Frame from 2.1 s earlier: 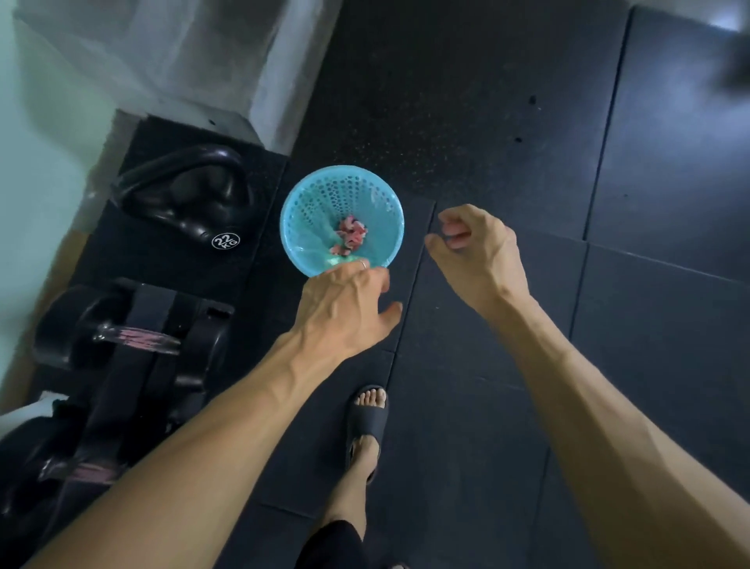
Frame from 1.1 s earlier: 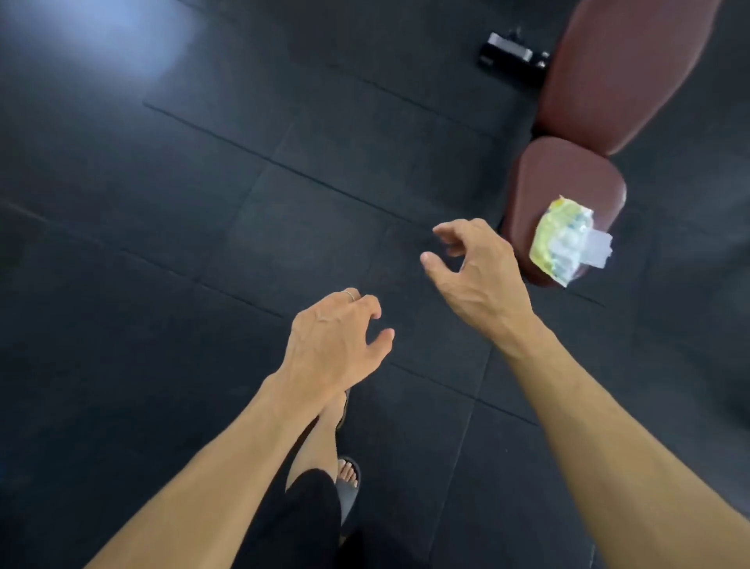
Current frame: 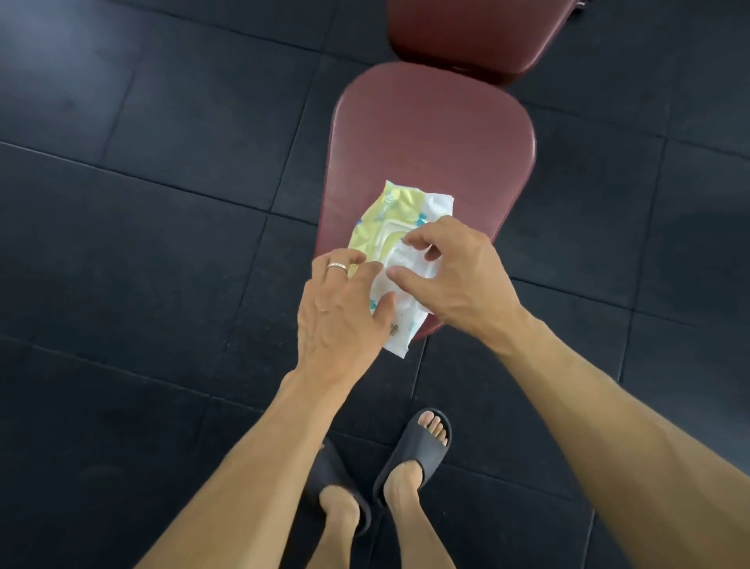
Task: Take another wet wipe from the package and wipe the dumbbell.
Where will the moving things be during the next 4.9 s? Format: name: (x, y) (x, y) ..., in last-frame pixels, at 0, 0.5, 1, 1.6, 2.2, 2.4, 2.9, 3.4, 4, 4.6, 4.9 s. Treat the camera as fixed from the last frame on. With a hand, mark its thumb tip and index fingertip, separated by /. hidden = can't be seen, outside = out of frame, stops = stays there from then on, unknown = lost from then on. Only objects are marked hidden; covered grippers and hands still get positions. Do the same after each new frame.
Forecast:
white wet wipe: (401, 267) (407, 254) (404, 254) (402, 256) (462, 232) (465, 239) (223, 301) outside hidden hidden hidden
left hand: (389, 297)/(375, 272) (389, 300)/(372, 258) (391, 292)/(375, 249) (390, 300)/(375, 255) (399, 290)/(389, 227) (440, 277)/(447, 216) (158, 299)/(191, 293) outside unknown
right hand: (395, 266)/(406, 247) (431, 222)/(426, 228) (418, 227)/(412, 227) (418, 228)/(424, 237) (511, 179)/(506, 180) (480, 187)/(472, 197) (280, 263)/(235, 202) outside unknown

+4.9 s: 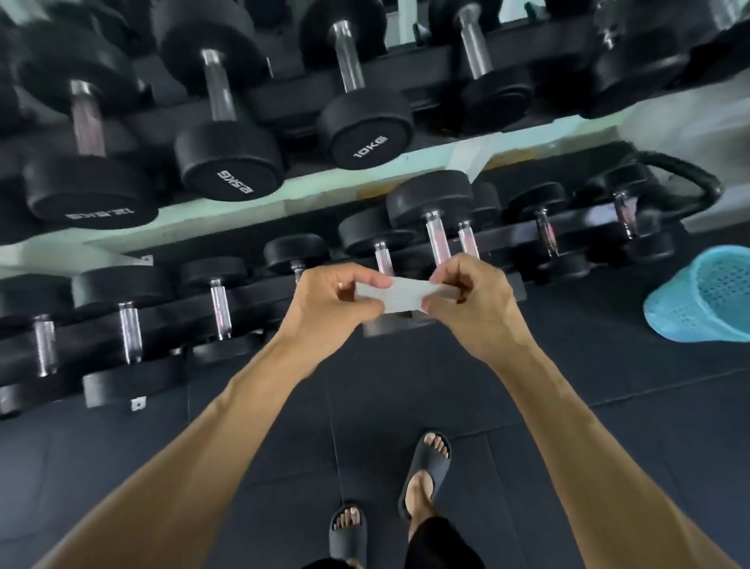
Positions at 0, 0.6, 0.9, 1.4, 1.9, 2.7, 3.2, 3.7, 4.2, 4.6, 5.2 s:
white wet wipe: (404, 294) (367, 215) (295, 163) (151, 89) (79, 119) (84, 114) (98, 142) (105, 148) (102, 139) (101, 149) (107, 163)
left hand: (380, 304)/(391, 289) (362, 211)/(372, 209) (279, 159)/(280, 156) (139, 77)/(144, 83) (56, 115)/(58, 118) (59, 154)/(67, 170) (53, 156)/(61, 169) (52, 156)/(63, 171) (37, 144)/(67, 172) (38, 146)/(62, 174) (39, 148)/(60, 174)
right hand: (428, 302)/(431, 292) (372, 210)/(367, 187) (300, 168)/(298, 153) (153, 89)/(145, 81) (79, 114)/(76, 107) (79, 107)/(80, 113) (103, 142)/(88, 132) (103, 141)/(96, 134) (103, 137)/(90, 125) (110, 149)/(96, 138) (110, 165)/(102, 158)

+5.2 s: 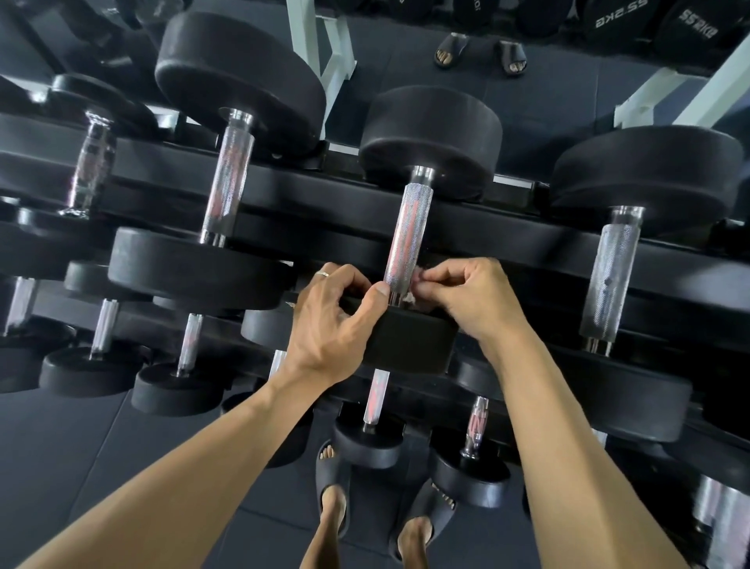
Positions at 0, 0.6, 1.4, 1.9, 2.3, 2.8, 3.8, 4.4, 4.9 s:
white wet wipe: (415, 285) (419, 279) (391, 251) (425, 234) (422, 260) (416, 286) (433, 268) (379, 206) (404, 195)
left hand: (380, 282)/(373, 306) (381, 282)/(371, 304) (379, 281)/(369, 304) (380, 282)/(369, 304) (379, 281)/(368, 305) (379, 280)/(369, 304) (392, 284)/(381, 297) (392, 197)/(374, 198) (400, 226)/(403, 206)
right hand: (414, 286)/(413, 278) (420, 286)/(406, 266) (417, 276)/(392, 256) (424, 251)/(412, 230) (423, 270)/(412, 250) (417, 290)/(409, 280) (443, 275)/(427, 257) (419, 289)/(421, 279) (419, 291)/(407, 287)

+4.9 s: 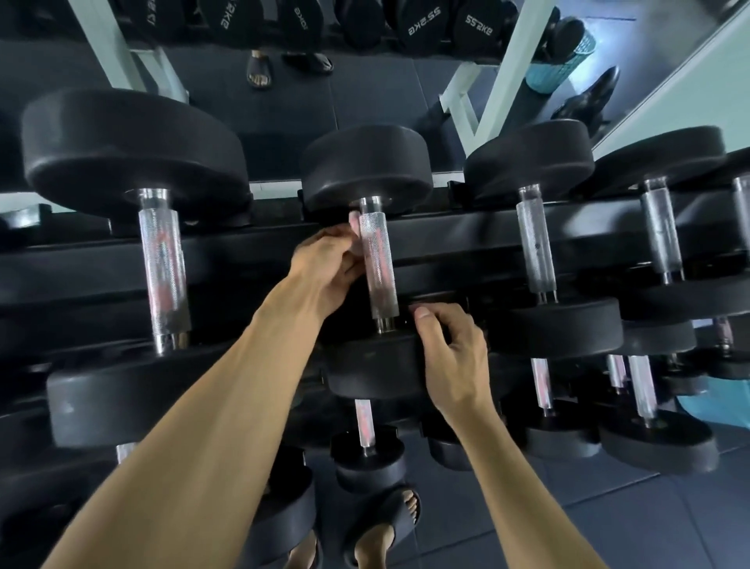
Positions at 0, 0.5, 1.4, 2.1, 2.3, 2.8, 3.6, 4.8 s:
white wet wipe: (355, 225) (357, 243) (361, 275) (356, 236) (354, 224) (358, 264) (367, 269) (377, 307)
left hand: (359, 255)/(359, 236) (365, 293)/(385, 277) (362, 291)/(380, 271) (355, 318)/(380, 310) (359, 230)/(352, 215) (365, 269)/(364, 258) (368, 286)/(363, 267) (389, 309)/(370, 306)

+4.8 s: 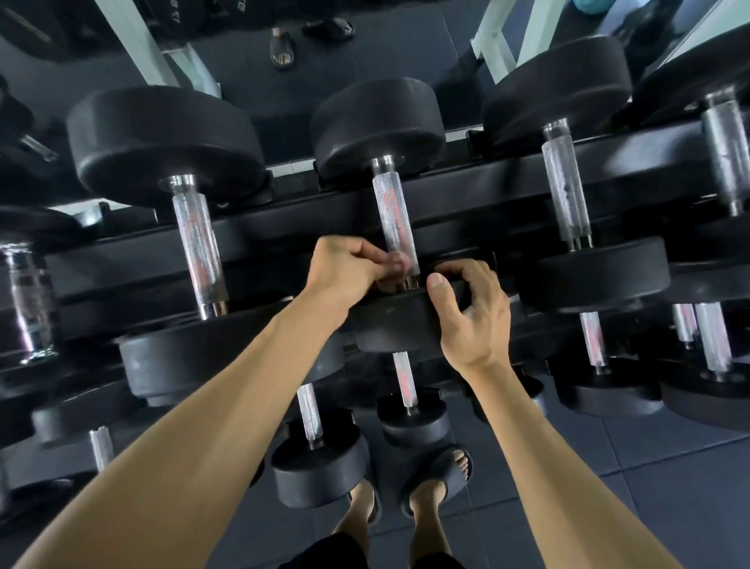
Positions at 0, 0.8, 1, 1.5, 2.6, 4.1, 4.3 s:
white wet wipe: (395, 267) (399, 261) (386, 188) (399, 217) (395, 223) (407, 279) (399, 232)
left hand: (407, 269)/(387, 266) (417, 257)/(394, 255) (397, 184)/(375, 183) (411, 213)/(390, 214) (377, 233)/(392, 210) (365, 274)/(365, 290) (364, 273)/(365, 292)
right hand: (438, 273)/(433, 275) (435, 274)/(432, 275) (435, 273)/(430, 275) (435, 273)/(433, 272) (411, 230)/(416, 198) (416, 277)/(422, 281) (396, 234)/(411, 239)

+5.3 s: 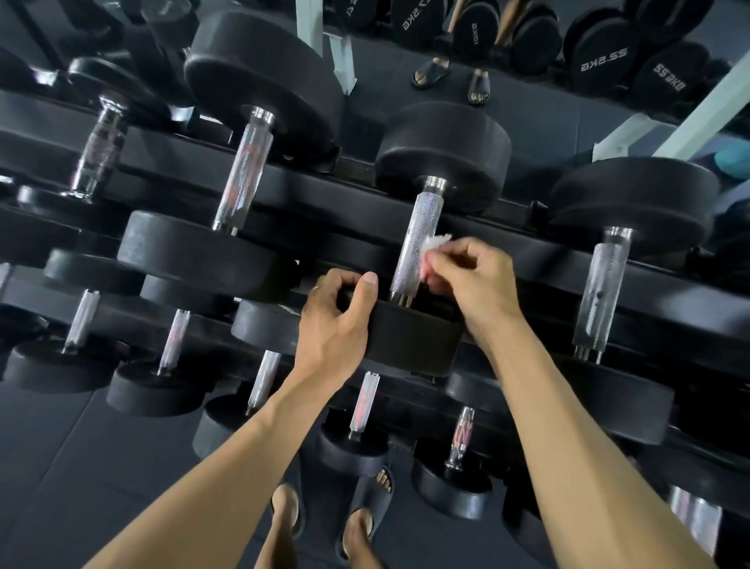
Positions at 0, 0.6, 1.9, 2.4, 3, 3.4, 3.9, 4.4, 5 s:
white wet wipe: (432, 255) (418, 283) (266, 130) (258, 161) (254, 173) (243, 219) (254, 210) (260, 193) (256, 205)
left hand: (368, 273)/(370, 294) (372, 274)/(374, 288) (176, 193)/(189, 202) (177, 194)/(185, 215) (177, 191)/(187, 219) (184, 200)/(198, 213) (181, 195)/(195, 209) (192, 198)/(199, 213) (189, 197)/(198, 213)
right hand: (426, 258)/(427, 259) (422, 280)/(421, 282) (270, 133)/(263, 128) (263, 161)/(251, 148) (252, 168)/(247, 174) (236, 217)/(246, 215) (249, 217)/(247, 200) (271, 210)/(249, 180) (307, 136)/(233, 184)

